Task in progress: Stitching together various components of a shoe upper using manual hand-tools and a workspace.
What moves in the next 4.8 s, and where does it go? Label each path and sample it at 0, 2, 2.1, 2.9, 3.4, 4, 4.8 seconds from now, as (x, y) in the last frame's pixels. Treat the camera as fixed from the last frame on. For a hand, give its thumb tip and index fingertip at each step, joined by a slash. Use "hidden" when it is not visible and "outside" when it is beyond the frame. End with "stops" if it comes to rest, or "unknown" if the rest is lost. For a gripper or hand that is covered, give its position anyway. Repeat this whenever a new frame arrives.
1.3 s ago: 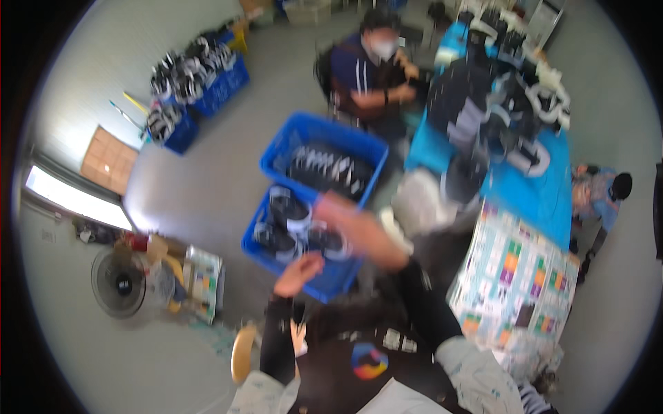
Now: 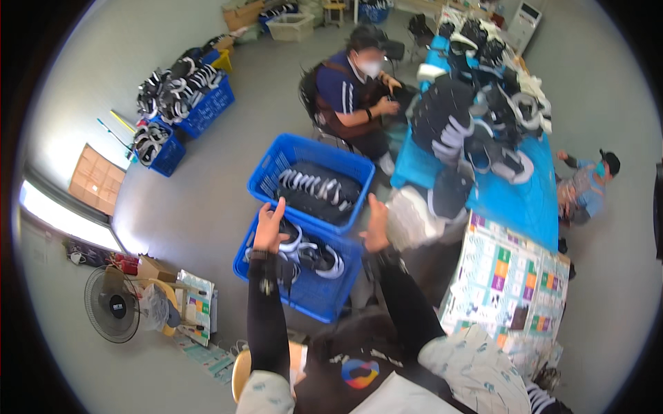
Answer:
left hand: (282, 203)/(272, 202) (315, 274)/(315, 270) (314, 274)/(316, 270) (312, 279)/(314, 277) (319, 285)/(322, 284) (344, 307)/(339, 306) (333, 350)/(327, 345)
right hand: (369, 200)/(376, 200) (382, 268)/(382, 269) (382, 268)/(381, 269) (380, 269)/(379, 271) (385, 283)/(384, 285) (368, 352)/(368, 350) (344, 390)/(346, 393)

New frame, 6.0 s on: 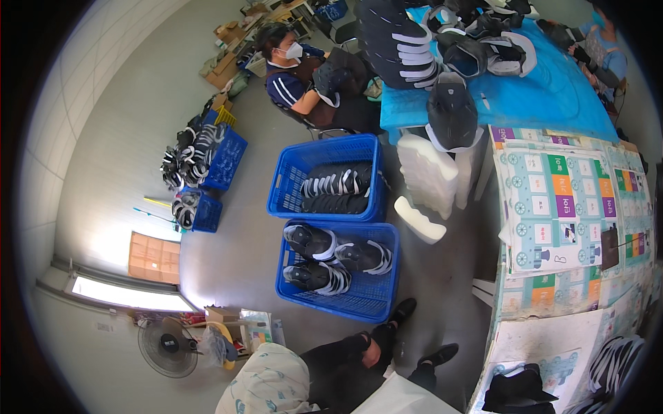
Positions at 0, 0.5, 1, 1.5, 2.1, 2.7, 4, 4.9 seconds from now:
left hand: (365, 367)/(362, 363) (381, 323)/(379, 318) (381, 315)/(373, 309) (381, 311)/(370, 302) stops
right hand: (412, 397)/(414, 403) (440, 386)/(444, 387) (436, 374)/(441, 377) (445, 369)/(451, 373) (460, 360)/(459, 352) (454, 354)/(460, 361) (333, 411)/(352, 409) (359, 389)/(358, 377)

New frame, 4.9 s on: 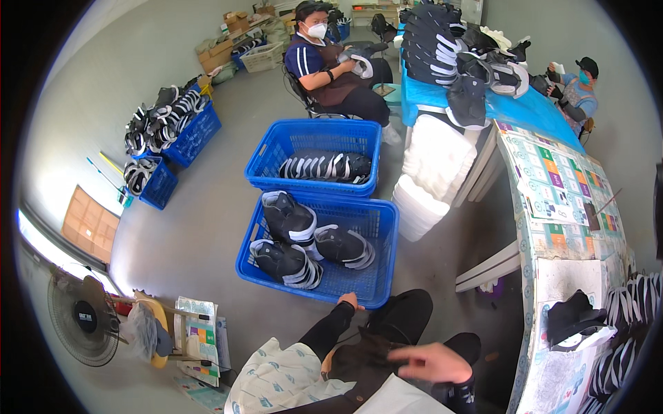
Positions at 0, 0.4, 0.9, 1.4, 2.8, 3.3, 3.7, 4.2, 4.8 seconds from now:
left hand: (366, 306)/(351, 297) (383, 274)/(383, 289) (437, 307)/(428, 322) (388, 283)/(374, 295) (353, 288)/(349, 293) (354, 288)/(350, 292) (372, 265)/(373, 217) (391, 261)/(392, 251) (424, 212)/(423, 207)
right hand: (404, 371)/(395, 354) (506, 325)/(494, 350) (479, 322)/(471, 332) outside (458, 355)/(485, 354) (393, 266)/(405, 240) (383, 236)/(382, 254) (403, 267)/(405, 227) (467, 218)/(466, 209)

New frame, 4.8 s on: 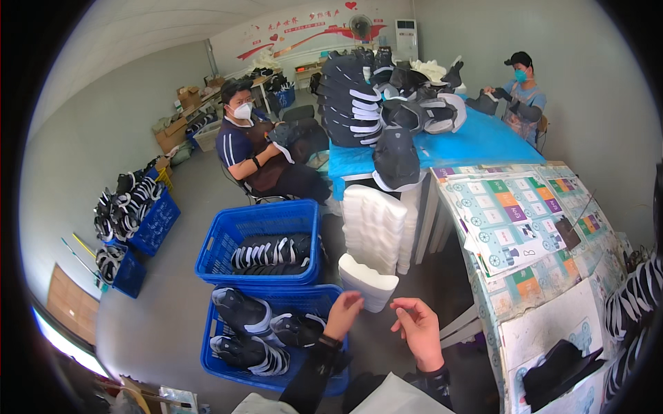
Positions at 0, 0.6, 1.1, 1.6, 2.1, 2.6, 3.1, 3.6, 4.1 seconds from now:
left hand: (361, 299)/(360, 293) (349, 77)/(346, 73) (347, 65)/(349, 60) (350, 68)/(351, 65) (347, 64)/(347, 64) (331, 60)/(333, 58) (335, 59)/(335, 60) stops
right hand: (395, 312)/(393, 302) (469, 277)/(462, 275) (466, 229)/(461, 230) (452, 196)/(447, 199) (452, 190)/(447, 193) (445, 186)/(440, 189) (437, 189)/(432, 192) (439, 187)/(435, 190) (444, 185)/(438, 189)

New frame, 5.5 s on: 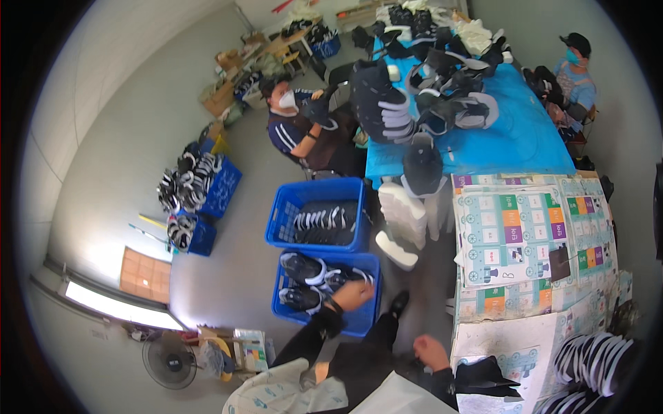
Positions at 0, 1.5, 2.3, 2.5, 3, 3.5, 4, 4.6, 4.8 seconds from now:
left hand: (371, 292)/(372, 285) (365, 366)/(360, 366) (384, 353)/(387, 350) (378, 360)/(382, 358) (374, 366)/(379, 364) (365, 370)/(369, 363) (349, 376)/(356, 372) (359, 372)/(364, 370) (359, 366)/(365, 362)
right hand: (416, 341)/(416, 341) (399, 406)/(400, 404) outside outside outside (329, 401)/(330, 392) (356, 385)/(357, 383) (341, 382)/(347, 365) outside/(328, 394)

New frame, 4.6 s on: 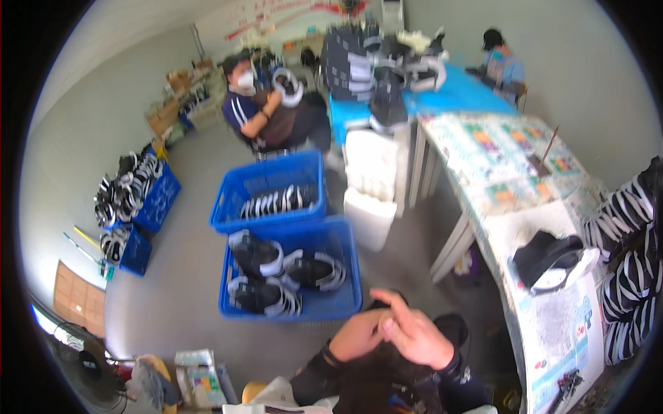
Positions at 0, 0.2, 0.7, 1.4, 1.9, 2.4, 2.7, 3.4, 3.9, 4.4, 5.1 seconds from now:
left hand: (388, 324)/(393, 319) (382, 318)/(389, 308) (345, 295)/(341, 290) (335, 298)/(333, 303) (335, 300)/(334, 305) (334, 301)/(333, 306) (334, 301)/(333, 307) (334, 301)/(333, 306) (319, 219)/(331, 218) (383, 268)/(382, 285) (330, 256)/(358, 243)
right hand: (380, 321)/(380, 284) (489, 351)/(384, 322) (407, 345)/(397, 341) (451, 331)/(472, 326) (458, 323)/(472, 327) (456, 323)/(468, 326) (456, 324)/(468, 325) (454, 322)/(467, 323) (447, 318)/(464, 323) (425, 288)/(424, 310) (424, 350)/(431, 354)

